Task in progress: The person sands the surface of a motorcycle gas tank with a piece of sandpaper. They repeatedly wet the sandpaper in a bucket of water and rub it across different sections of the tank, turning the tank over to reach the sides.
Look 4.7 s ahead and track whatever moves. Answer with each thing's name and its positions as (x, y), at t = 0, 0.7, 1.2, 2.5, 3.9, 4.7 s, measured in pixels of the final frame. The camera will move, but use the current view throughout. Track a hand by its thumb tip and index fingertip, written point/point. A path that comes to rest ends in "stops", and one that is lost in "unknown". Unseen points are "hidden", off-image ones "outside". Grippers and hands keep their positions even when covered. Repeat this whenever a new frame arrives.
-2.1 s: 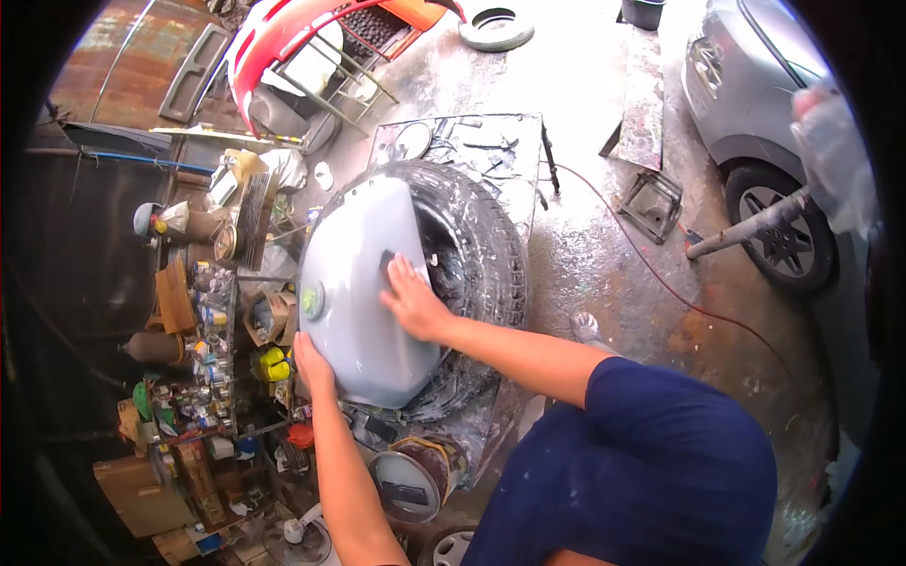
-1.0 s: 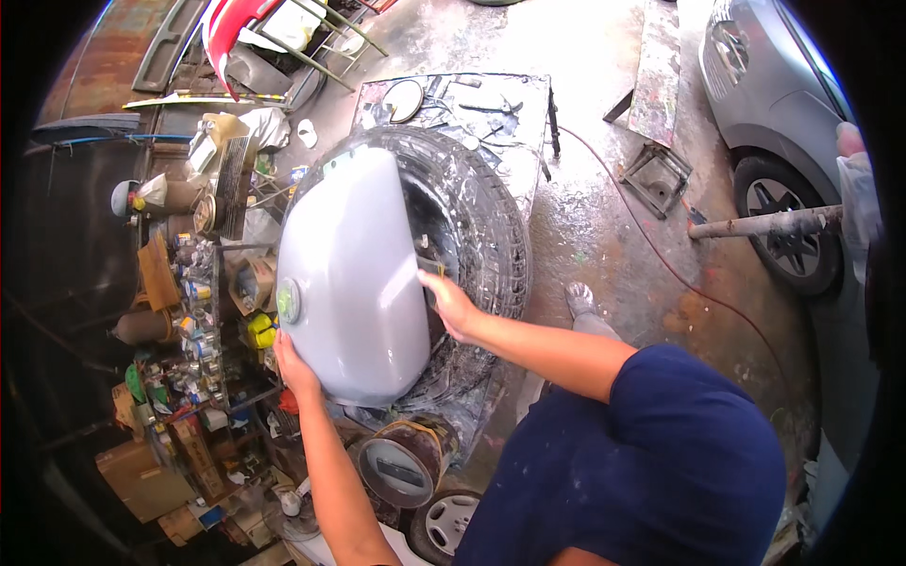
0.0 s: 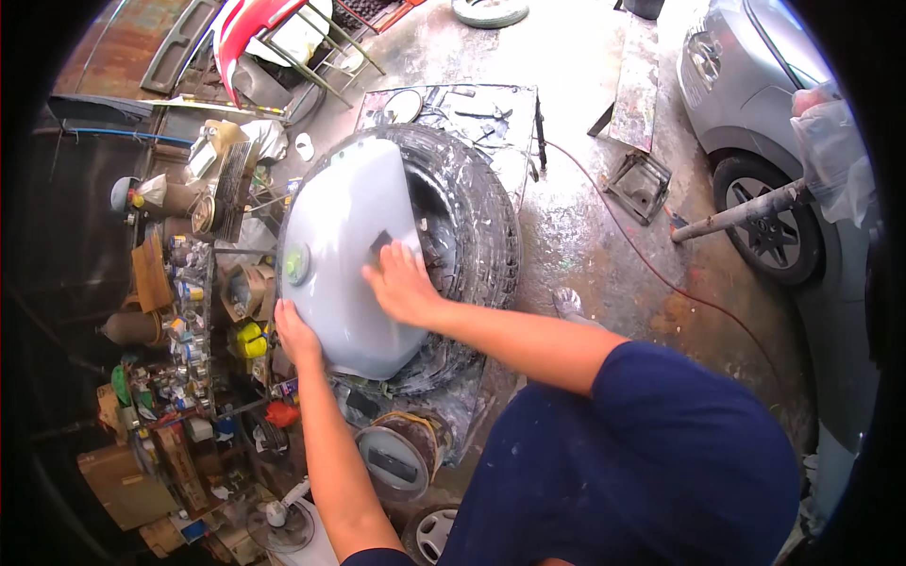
dark piece of sandpaper: (384, 246) (398, 151) (434, 259) (396, 223) (435, 291) (430, 317)
left hand: (287, 302)/(281, 298) (286, 309)/(282, 302) (282, 308)/(278, 301) (295, 277)/(284, 273) (290, 278)/(280, 272) (278, 277)/(284, 267)
right hand: (368, 260)/(392, 242) (387, 156)/(398, 151) (428, 262)/(410, 272) (377, 260)/(396, 229) (421, 292)/(421, 278) (421, 315)/(402, 310)

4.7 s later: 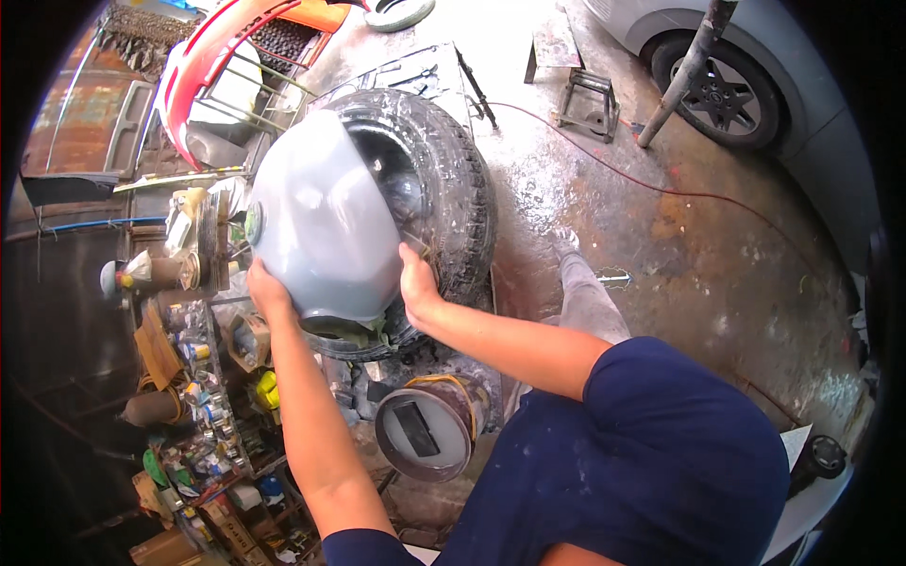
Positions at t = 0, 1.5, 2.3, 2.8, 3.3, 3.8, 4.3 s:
gray motorcycle gas tank: (323, 226) (321, 218) (308, 254) (350, 260) (344, 225) stops
dark piece of sandpaper: (413, 248) (318, 112) (320, 185) (436, 304) (403, 276) (414, 266) (400, 215)
left hand: (257, 258)/(263, 254) (353, 329)/(356, 325) (376, 240)/(346, 277) (428, 279)/(425, 305) (398, 258)/(400, 289) (399, 250)/(402, 284) (397, 211)/(399, 231)
right hand: (402, 245)/(385, 253) (304, 107)/(316, 122) (338, 172)/(322, 186) (337, 241)/(316, 274) (298, 281)/(272, 312) stops

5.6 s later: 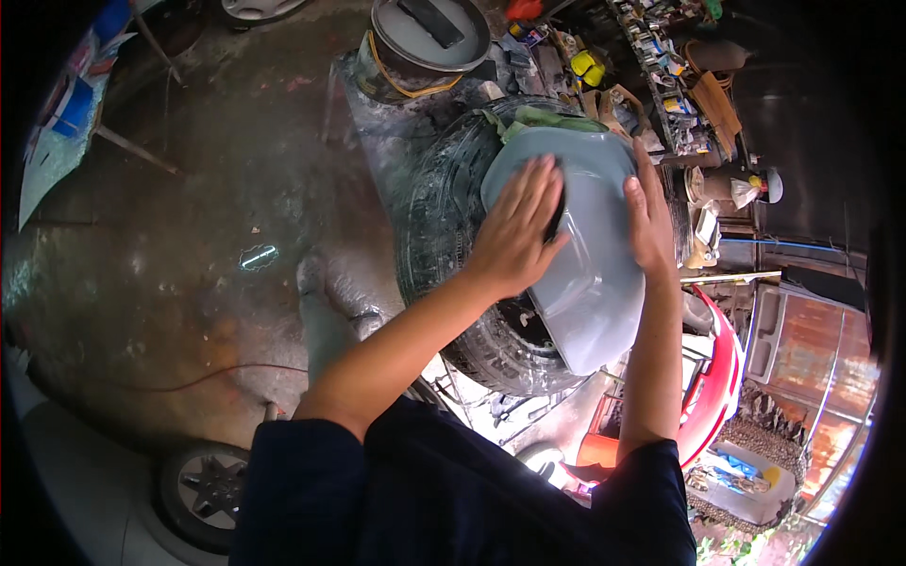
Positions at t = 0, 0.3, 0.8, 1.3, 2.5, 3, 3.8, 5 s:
gray motorcycle gas tank: hidden (573, 242) (573, 244) (577, 243) (620, 251) (610, 220) (592, 223) (584, 211)
dark piece of sandpaper: (553, 202) (554, 199) (559, 178) (545, 216) (530, 208) (527, 194) (630, 194) (567, 193)
left hand: (567, 236)/(556, 173) (565, 243)/(551, 179) (575, 227)/(553, 163) (563, 243)/(545, 181) (490, 222)/(543, 216) (496, 223)/(549, 203) (609, 213)/(635, 187) (522, 210)/(571, 181)

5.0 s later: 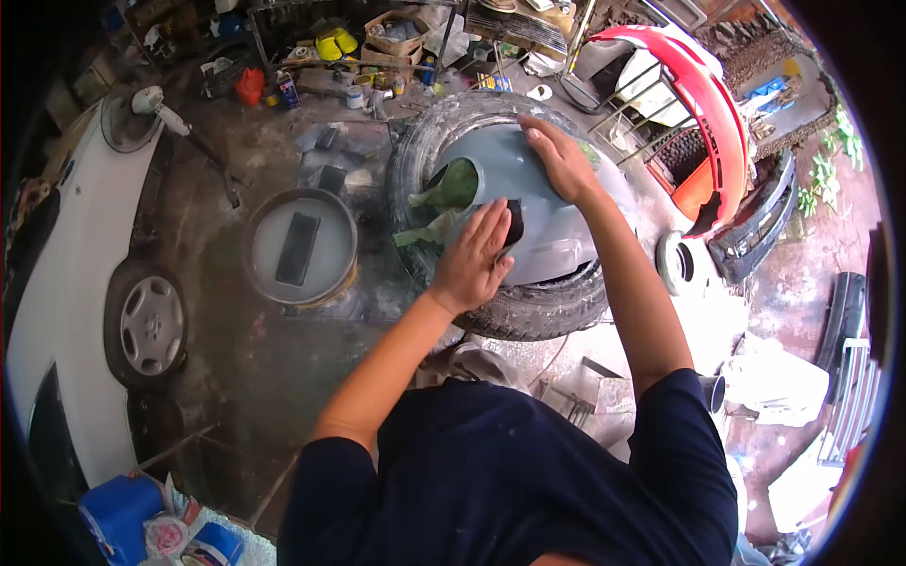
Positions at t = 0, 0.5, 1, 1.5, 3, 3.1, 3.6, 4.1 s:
gray motorcycle gas tank: (527, 207) (545, 202) (550, 201) (544, 201) (546, 199) (549, 198) (556, 201) (556, 199)
dark piece of sandpaper: (511, 224) (464, 245) (627, 197) (624, 205) hidden hidden hidden (620, 232)
left hand: (508, 265)/(505, 217) (479, 268)/(473, 229) (522, 151)/(523, 149) (538, 141)/(529, 128) (509, 146)/(510, 128) (509, 149)/(512, 129) (515, 153)/(522, 131) (517, 152)/(524, 131)
right hand: (532, 132)/(522, 120) (516, 174)/(511, 144) (609, 220)/(610, 182) (610, 212)/(620, 189) (561, 201)/(588, 188) (561, 210)/(588, 191) (585, 227)/(603, 210) (602, 225)/(619, 224)

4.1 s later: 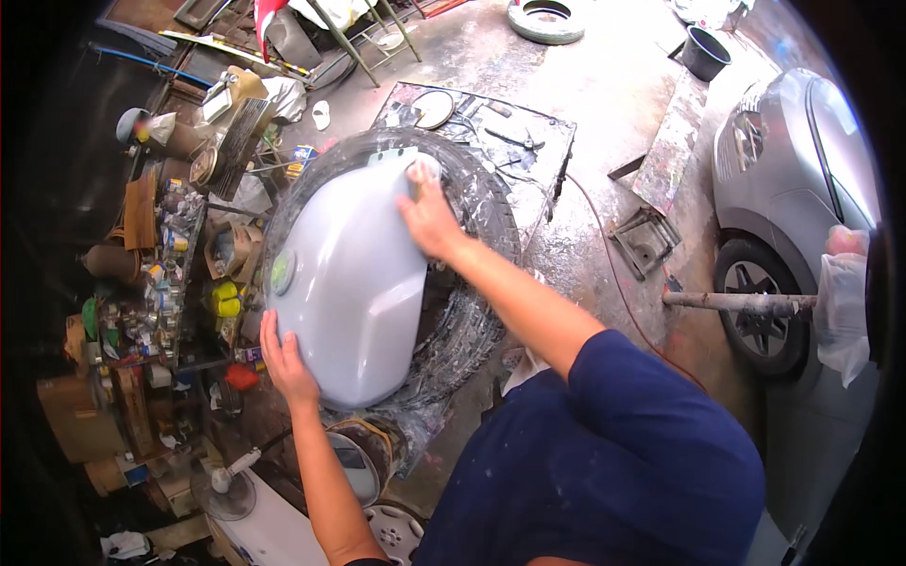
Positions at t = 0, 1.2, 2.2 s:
left hand: (288, 337)/(273, 314) (285, 340)/(272, 316) (271, 351)/(264, 326)
right hand: (394, 218)/(404, 181) (408, 216)/(420, 179) (427, 331)/(404, 303)

